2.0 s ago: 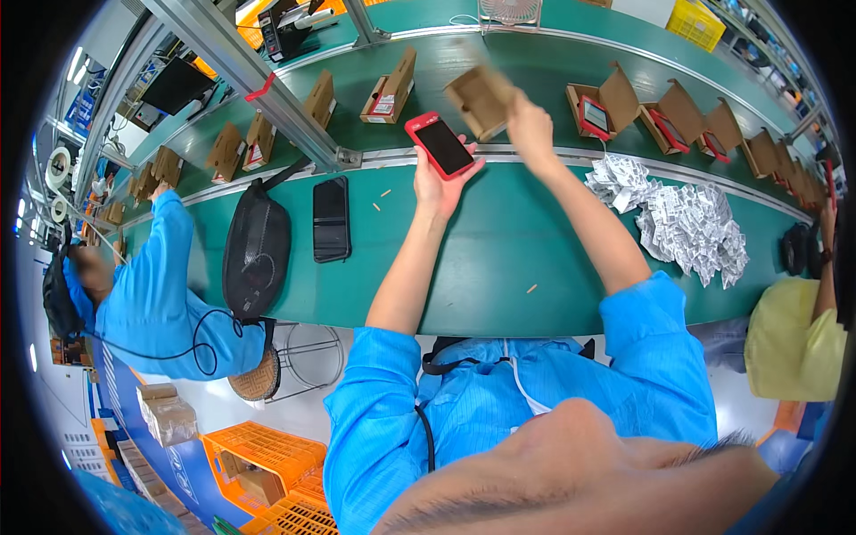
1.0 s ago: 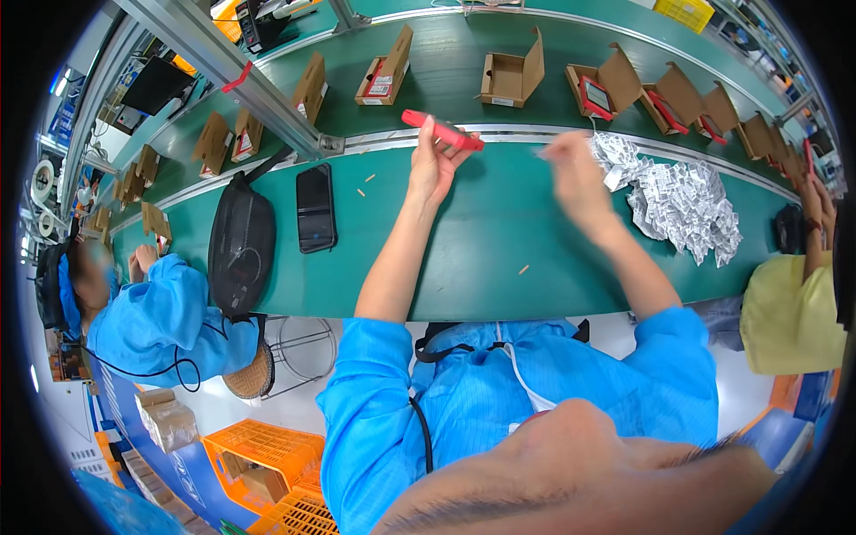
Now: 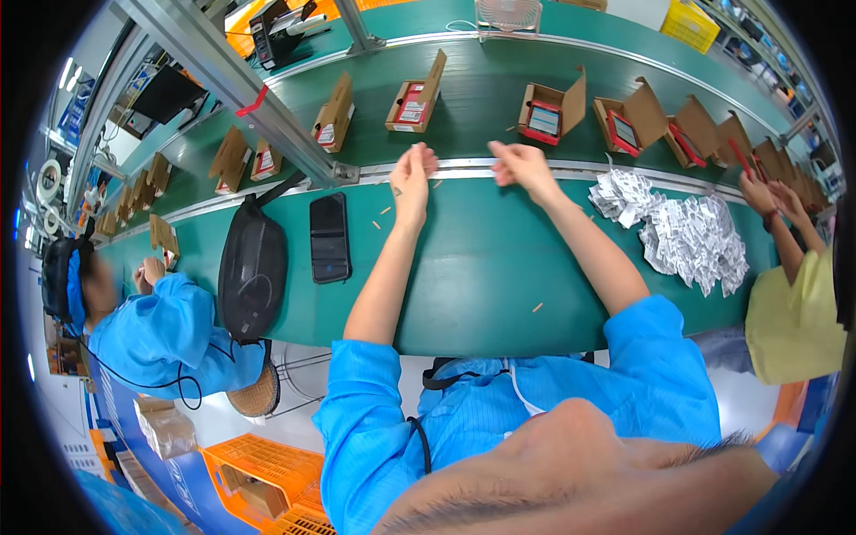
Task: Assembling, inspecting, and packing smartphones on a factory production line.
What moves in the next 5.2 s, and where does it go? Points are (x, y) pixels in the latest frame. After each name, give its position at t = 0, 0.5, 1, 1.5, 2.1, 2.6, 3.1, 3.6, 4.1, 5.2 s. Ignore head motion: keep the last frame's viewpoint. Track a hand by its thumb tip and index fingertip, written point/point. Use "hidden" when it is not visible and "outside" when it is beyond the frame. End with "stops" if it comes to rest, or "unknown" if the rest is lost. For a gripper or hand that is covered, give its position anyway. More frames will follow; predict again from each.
red smartphone: (409, 106) (413, 132) (417, 161) (439, 160) (450, 163) (494, 163) (509, 115) (532, 117) stops
open cardboard box: (416, 96) (373, 127) (585, 113) stops
red smartphone: (325, 131) (325, 131) (325, 131) (325, 131) (325, 131) (325, 131) (325, 131) (433, 127) (395, 166) (432, 180)
open cardboard box: (333, 115) (333, 115) (333, 115) (333, 115) (333, 115) (333, 115) (368, 114) (433, 123) (442, 104) (517, 109)
left hand: (418, 147)/(426, 145) (393, 138)/(398, 125) (410, 149)/(416, 143) (462, 144)/(432, 153) (438, 146)/(454, 150) (460, 144)/(499, 133) (382, 123)/(354, 119) (408, 128)/(406, 123) (369, 163)/(397, 143) (411, 154)/(439, 158)
right hand: (496, 139)/(498, 156) (409, 149)/(398, 133) (508, 133)/(510, 135) (478, 181)/(473, 169) (533, 204)/(537, 203) (539, 182)/(534, 183) (514, 124)/(509, 145) (454, 127)/(456, 111) (466, 100)/(476, 92) (591, 166)/(594, 169)

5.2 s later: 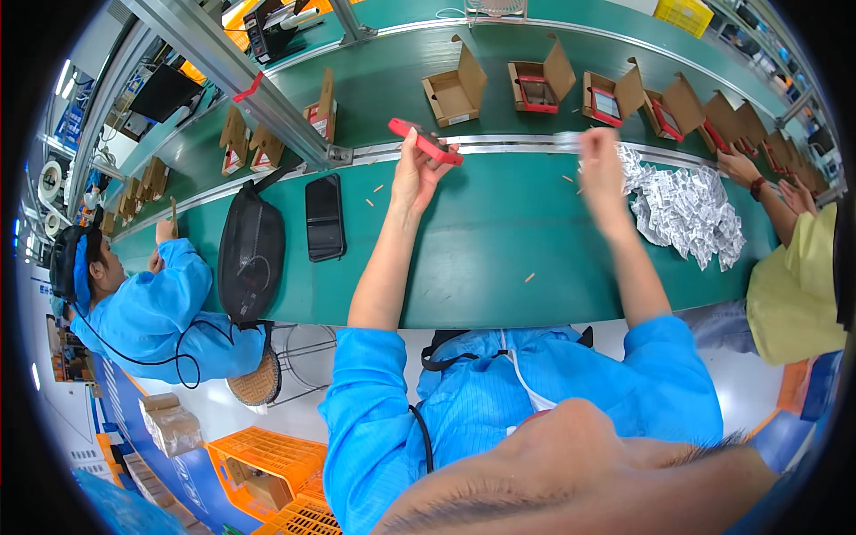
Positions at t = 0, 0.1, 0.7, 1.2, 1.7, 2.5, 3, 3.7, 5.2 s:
red smartphone: (535, 94) (535, 94) (562, 93) (510, 157) (509, 160) (509, 159) (510, 158) (512, 154) (618, 93)
red smartphone: (425, 142) (443, 128) (506, 90) (506, 90) (506, 90) (506, 90) (506, 90) (506, 90) (497, 151)
left hand: (408, 130)/(436, 135) (418, 119)/(448, 116) (465, 119)/(490, 130) (501, 162)/(513, 148) (498, 173)/(513, 155) (496, 171)/(511, 156) (495, 169)/(512, 157) (494, 166)/(512, 156) (473, 150)/(493, 142)
right hand: (583, 138)/(586, 141) (637, 145)/(644, 144) (572, 96)/(562, 106) (539, 179)/(521, 183) (533, 188)/(518, 190) (532, 190)/(521, 193) (532, 191)/(516, 190) (532, 190)/(519, 192) (530, 158)/(527, 164)

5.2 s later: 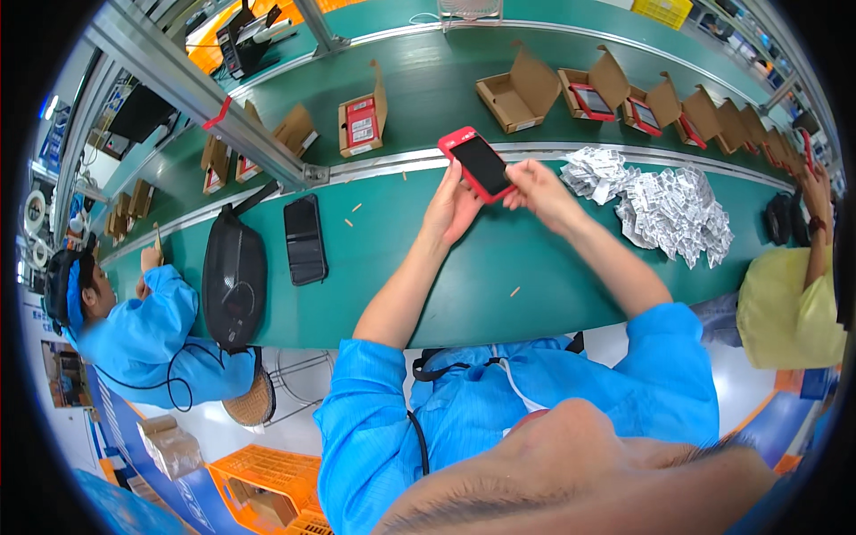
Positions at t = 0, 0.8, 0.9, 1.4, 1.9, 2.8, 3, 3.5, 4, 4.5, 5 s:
red smartphone: (477, 165) (488, 166) (485, 167) (485, 163) (472, 165) (548, 106) (599, 116) stops
red smartphone: (360, 123) (360, 123) (360, 123) (360, 123) (360, 123) (360, 123) (360, 123) (398, 136) (429, 147) (437, 156) (468, 161)
open cardboard box: (362, 114) (362, 114) (362, 114) (362, 114) (362, 114) (362, 114) (362, 114) (404, 111) (483, 92) stops
left hand: (454, 161)/(474, 150) (456, 162)/(485, 158) (455, 162)/(484, 159) (454, 162)/(483, 158) (455, 161)/(486, 159) (454, 158)/(471, 153) (408, 143)/(410, 135) (391, 133)/(404, 115) (399, 140)/(420, 129) (451, 137)/(406, 141) (459, 138)/(438, 150)
right hand: (512, 165)/(510, 172) (507, 194)/(488, 197) (507, 195)/(488, 198) (506, 194)/(487, 197) (507, 193)/(488, 200) (550, 114)/(539, 116) (445, 124)/(459, 119) (427, 149)/(409, 121) (495, 116)/(502, 121) (474, 171)/(467, 159) (498, 204)/(494, 198)

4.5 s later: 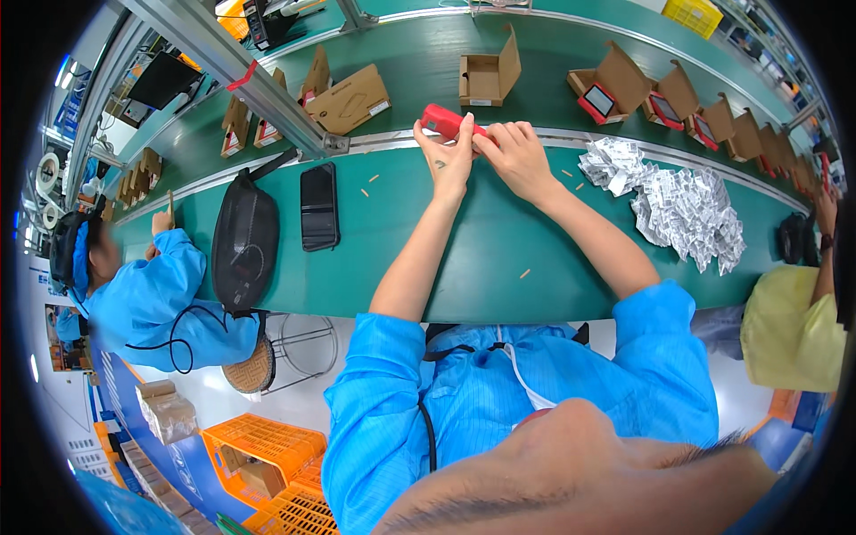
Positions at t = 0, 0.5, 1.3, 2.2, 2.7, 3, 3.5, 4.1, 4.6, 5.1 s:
red smartphone: (455, 126) (485, 137) (496, 101) (564, 80) stops
red smartphone: hidden hidden hidden (423, 113) (390, 123) (379, 124) (392, 132) (424, 129) (456, 129) (498, 87)
open cardboard box: (348, 100) (348, 100) (348, 100) (426, 87) (376, 83) (494, 64) stops
left hand: (469, 117)/(423, 119) (477, 118)/(455, 130) (471, 94)/(496, 88) (425, 89)/(424, 91) (377, 121)/(402, 107) (390, 119)/(404, 114) (425, 124)/(415, 135) (433, 126)/(439, 134) (422, 122)/(446, 116) (461, 100)/(482, 97)
right hand: (490, 151)/(484, 139) (512, 185)/(508, 179) (530, 116)/(510, 124) (447, 106)/(463, 95) (439, 108)/(437, 97) (481, 100)/(483, 102) (447, 155)/(445, 145) (457, 158)/(451, 144) (624, 148)/(634, 142) (517, 102)/(505, 109)

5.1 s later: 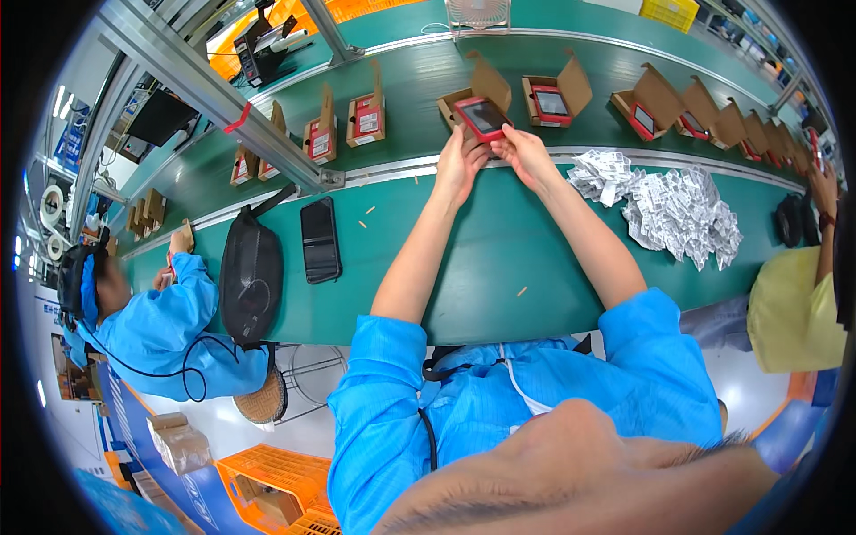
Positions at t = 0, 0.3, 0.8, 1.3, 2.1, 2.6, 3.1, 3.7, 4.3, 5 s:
red smartphone: (481, 118) (521, 116) stops
red smartphone: (365, 119) (365, 119) (369, 140) (373, 162) (420, 167) (452, 160) (446, 115) (493, 111) stops
open cardboard box: (366, 110) (366, 110) (347, 123) (438, 99) stops
red smartphone: (318, 140) (318, 140) (318, 140) (318, 140) (318, 140) (318, 140) (318, 140) (344, 131) (353, 160) (358, 184)
open cardboard box: (321, 131) (321, 131) (321, 131) (321, 131) (321, 131) (321, 131) (321, 131) (346, 123) (412, 106) (426, 110)
left hand: (452, 129)/(472, 125) (377, 149)/(383, 145) (371, 136)/(376, 122) (359, 163)/(372, 150) (437, 149)/(438, 164) (427, 151)/(467, 144) (411, 141)/(429, 136) (349, 145)/(349, 139) (363, 158)/(380, 146) (410, 155)/(384, 168)
right hand: (505, 126)/(495, 134) (446, 146)/(458, 157) (385, 138)/(374, 117) (443, 125)/(447, 125) (463, 195)/(459, 186) (606, 155)/(619, 150) (472, 124)/(463, 131) (375, 131)/(379, 114) (434, 123)/(441, 118) (428, 187)/(420, 175)

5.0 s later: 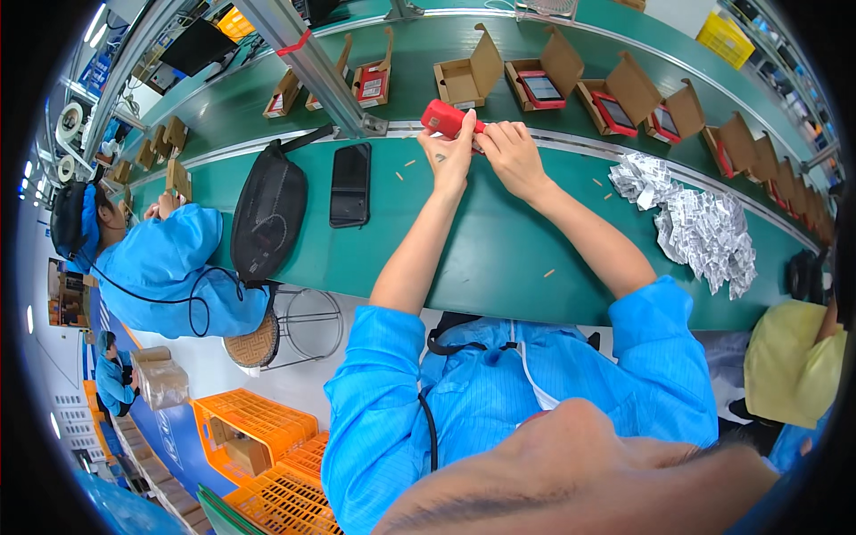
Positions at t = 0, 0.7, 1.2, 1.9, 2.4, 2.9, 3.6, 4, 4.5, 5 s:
red smartphone: (452, 122) (453, 126) (481, 130) (533, 121) (511, 87) stops
red smartphone: (370, 84) (370, 84) (370, 84) (370, 84) (370, 84) (398, 100) (436, 125) (439, 133) (443, 138) (460, 142)
open cardboard box: (373, 78) (373, 78) (373, 78) (373, 78) (373, 78) (389, 84) (461, 78) stops
left hand: (473, 114)/(440, 121) (471, 115)/(438, 122) (474, 113)/(453, 121) (481, 109)/(516, 103) (404, 111)/(409, 107) (410, 101)/(421, 89) (452, 120)/(436, 121) (462, 121)/(440, 130) (460, 120)/(432, 130) (473, 126)/(439, 131)
right hand: (487, 148)/(482, 135) (487, 150)/(484, 138) (493, 174)/(492, 166) (536, 149)/(525, 152) (452, 115)/(464, 128) (436, 117)/(418, 90) (485, 132)/(485, 121) (484, 157)/(479, 148) (473, 153)/(469, 159) (480, 159)/(476, 164)

